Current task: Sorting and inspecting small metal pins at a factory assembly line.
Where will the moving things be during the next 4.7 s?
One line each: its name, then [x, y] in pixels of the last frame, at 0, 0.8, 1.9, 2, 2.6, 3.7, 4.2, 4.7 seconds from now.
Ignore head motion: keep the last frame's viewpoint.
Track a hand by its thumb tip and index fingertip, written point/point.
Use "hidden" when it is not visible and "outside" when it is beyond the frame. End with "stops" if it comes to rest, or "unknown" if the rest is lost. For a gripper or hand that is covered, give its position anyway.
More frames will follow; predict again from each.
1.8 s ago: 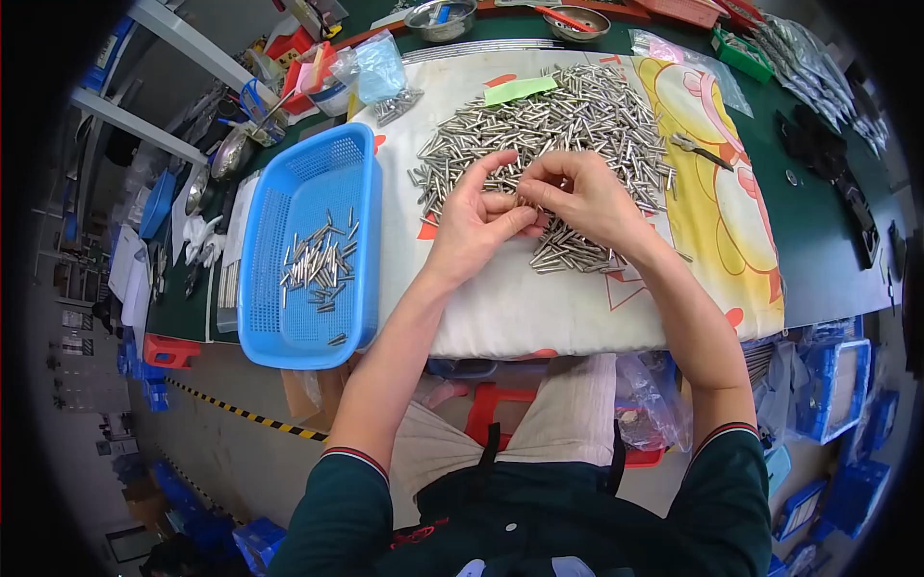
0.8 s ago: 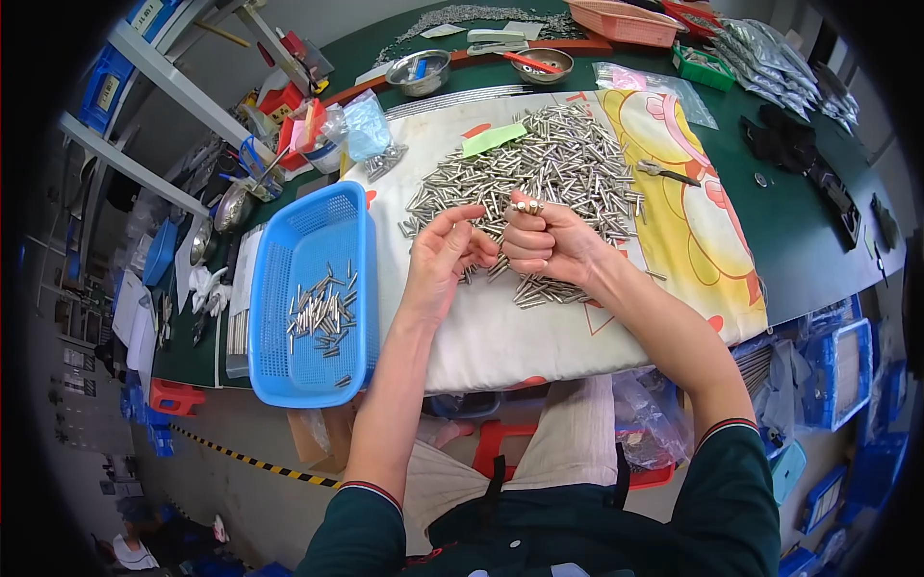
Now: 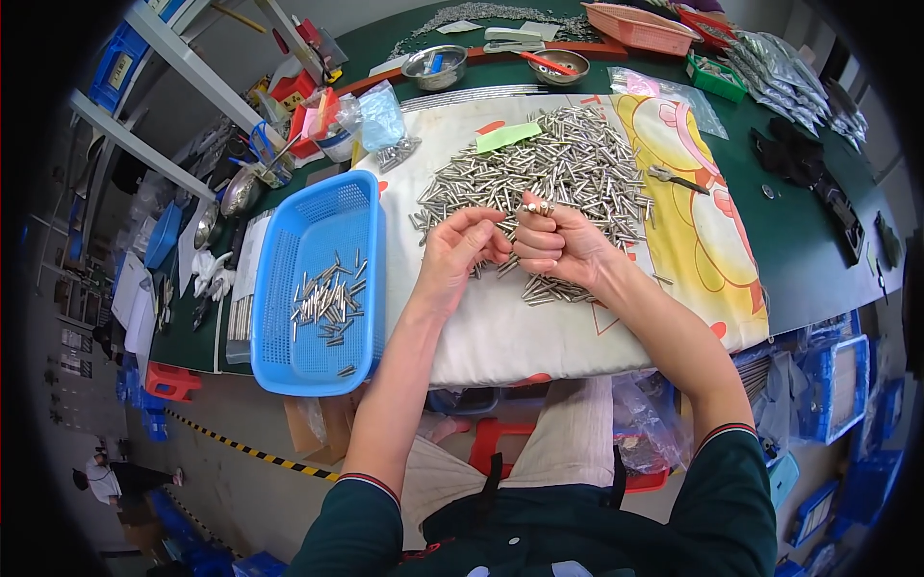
small bunch of metal pins: [537, 209] [514, 230] [510, 233] [510, 233] [512, 234] [516, 242] [484, 303] [489, 308]
small metal snips: [677, 179] [677, 179] [677, 179] [677, 179] [677, 179] [677, 179] [677, 179] [684, 122]
left hand: [484, 223]/[497, 220] [488, 235]/[500, 236] [494, 240]/[502, 236] [495, 240]/[502, 237] [498, 244]/[503, 253] [522, 255]/[535, 240] [478, 304]/[480, 294] [481, 315]/[483, 303]
right hand: [524, 190]/[551, 226] [509, 204]/[535, 240] [509, 208]/[523, 242] [510, 207]/[523, 243] [511, 208]/[520, 247] [501, 226]/[534, 256] [627, 174]/[627, 167] [670, 141]/[667, 128]

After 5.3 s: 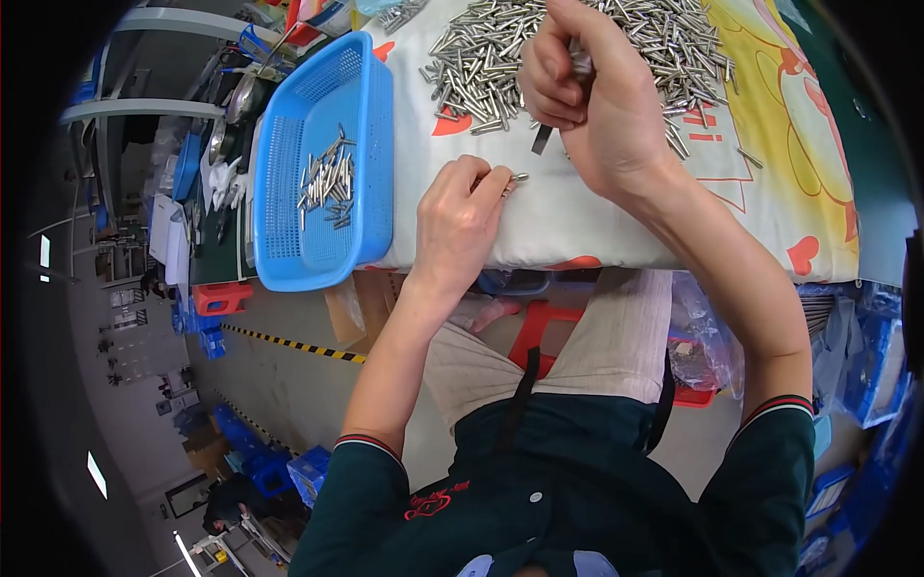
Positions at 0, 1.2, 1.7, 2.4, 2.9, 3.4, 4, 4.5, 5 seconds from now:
small bunch of metal pins: [514, 182] [469, 215] [470, 215] [472, 214] stops
small metal snips: [560, 101] [500, 170] [500, 169] [498, 169] [486, 181] [513, 153] [519, 161] [510, 168] [526, 153]
left hand: [500, 190]/[501, 177] [460, 218]/[458, 206] [461, 219]/[459, 205] [460, 217]/[460, 204] [457, 221]/[459, 207] [462, 219]/[461, 202] [475, 226]/[477, 199] [469, 225]/[475, 200] [484, 225]/[483, 193]
right hand: [557, 3]/[567, 78] [481, 109]/[505, 159] [484, 104]/[503, 151] [478, 105]/[500, 155] [449, 120]/[481, 174] [500, 87]/[517, 140] [502, 99]/[525, 149] [493, 98]/[515, 154] [519, 89]/[534, 139]

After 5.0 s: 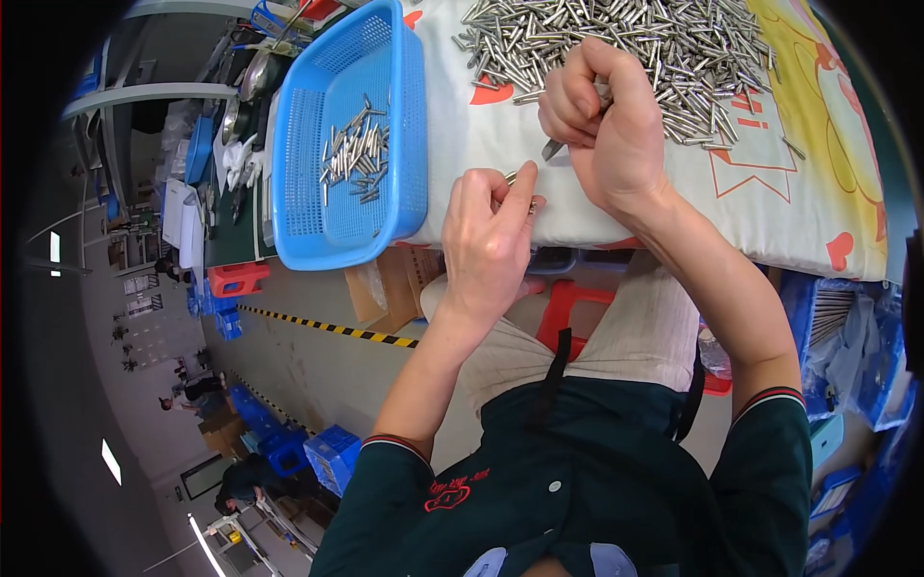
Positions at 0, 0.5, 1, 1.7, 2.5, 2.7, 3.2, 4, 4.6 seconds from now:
small metal snips: [573, 127] [582, 125] [569, 121] [563, 133] [556, 148] [557, 147] hidden hidden [546, 146]
single metal pin: hidden [560, 238] [592, 281] [568, 243] [530, 189] stops
left hand: [527, 201]/[529, 167] [506, 205]/[512, 188] [580, 255]/[594, 260] [561, 193]/[558, 192] [523, 195]/[522, 188] [525, 195]/[521, 188] [523, 195]/[520, 188] [523, 195]/[522, 187] [527, 200]/[524, 195]
right hand: [579, 57]/[593, 112] [591, 43]/[601, 104] [592, 24]/[603, 88] unknown

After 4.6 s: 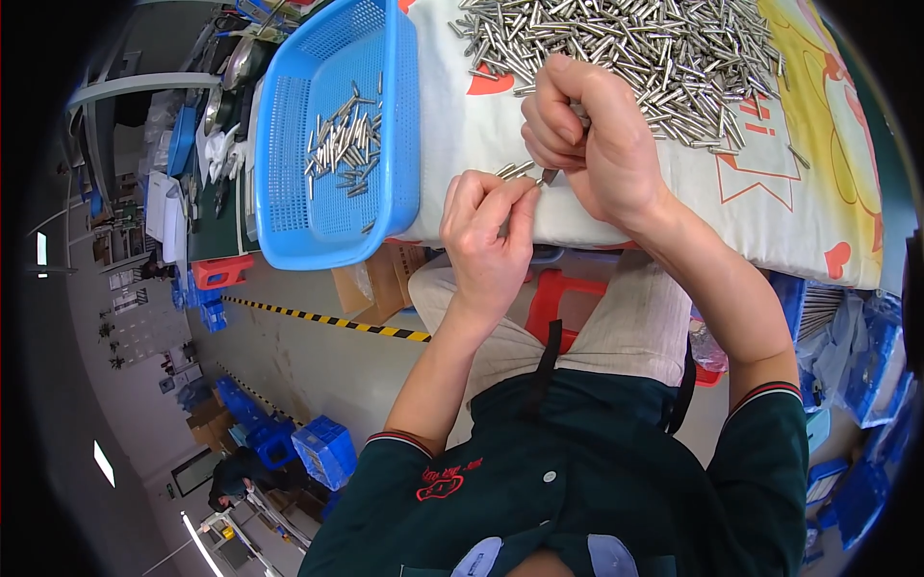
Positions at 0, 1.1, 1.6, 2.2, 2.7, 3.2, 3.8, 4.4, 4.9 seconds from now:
small bunch of metal pins: [515, 170] [515, 170] [514, 174] [513, 173] [522, 165] [513, 159] [503, 152] [530, 146] [518, 152]
small metal snips: [564, 147] [576, 140] [561, 143] [552, 142] [575, 122] [750, 71] [825, 68] stops
left hand: [526, 195]/[524, 190] [515, 201]/[513, 194] [506, 192]/[504, 183] [509, 196]/[506, 188] [520, 190]/[517, 182] [502, 187]/[517, 154] [509, 172]/[518, 150] [511, 165]/[510, 157] [514, 165]/[504, 157]
right hand: [547, 71]/[579, 133] [571, 69]/[598, 132] [550, 59]/[576, 124] [536, 68]/[566, 126] [584, 51]/[598, 126] [785, 21]/[791, 28] outside [535, 157]/[539, 146] [532, 156]/[526, 146]

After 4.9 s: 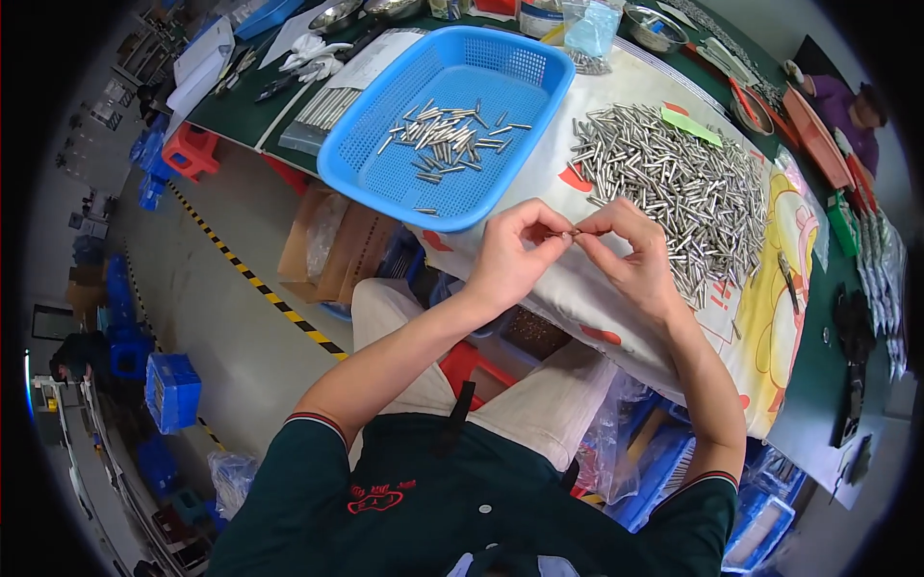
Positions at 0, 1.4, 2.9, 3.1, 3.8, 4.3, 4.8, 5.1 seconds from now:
small bunch of metal pins: [572, 232] [647, 262] [631, 282] [627, 263] [608, 199] [614, 198] [605, 208] [609, 205]
left hand: [563, 238]/[561, 229] [580, 210]/[587, 201] [594, 291]/[600, 286] [587, 297]/[595, 294] [600, 193]/[602, 192] [602, 200]/[608, 197] [601, 191]/[610, 203] [608, 206]/[611, 206]
right hand: [580, 240]/[581, 232] [638, 268]/[648, 264] [642, 293]/[644, 293] [637, 293]/[637, 294] [612, 212]/[616, 199] [614, 210]/[617, 210] [612, 200]/[621, 217] [614, 199]/[612, 198]

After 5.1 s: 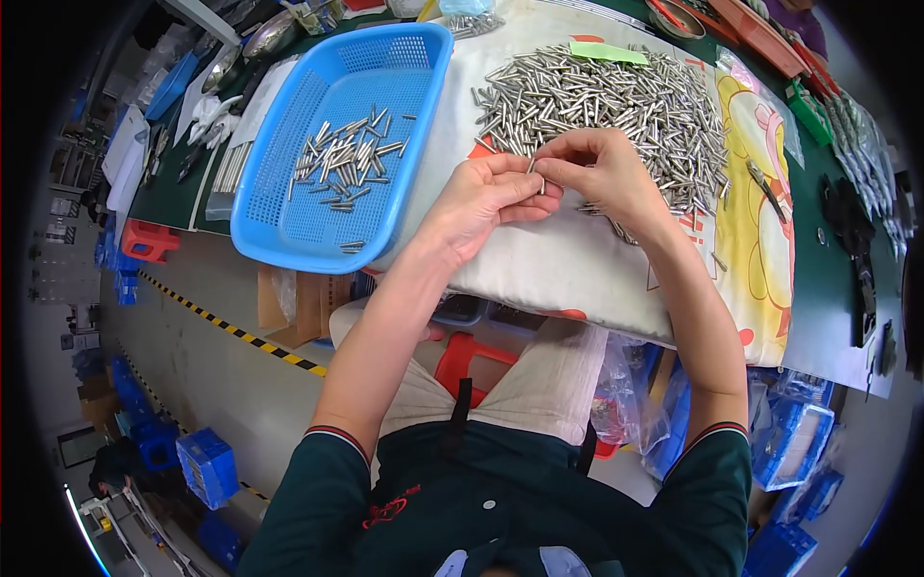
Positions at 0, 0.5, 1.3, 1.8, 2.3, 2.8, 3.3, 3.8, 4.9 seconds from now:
small bunch of metal pins: [536, 175] [544, 201] [568, 169] [563, 167] [561, 169] [557, 165] [550, 174] [547, 208] [532, 182]
left hand: [534, 176]/[540, 174] [547, 198]/[546, 163] [568, 181]/[578, 167] [561, 178]/[572, 170] [561, 186]/[565, 172] [557, 173]/[571, 164] [518, 147]/[534, 145] [525, 185]/[544, 199] [508, 192]/[521, 193]
right hand: [538, 166]/[538, 165] [531, 175]/[541, 189] [533, 161]/[565, 190] [535, 159]/[569, 193] [528, 176]/[557, 189] [531, 171]/[567, 193] [543, 142]/[550, 185] [533, 167]/[535, 194] [521, 153]/[547, 176]

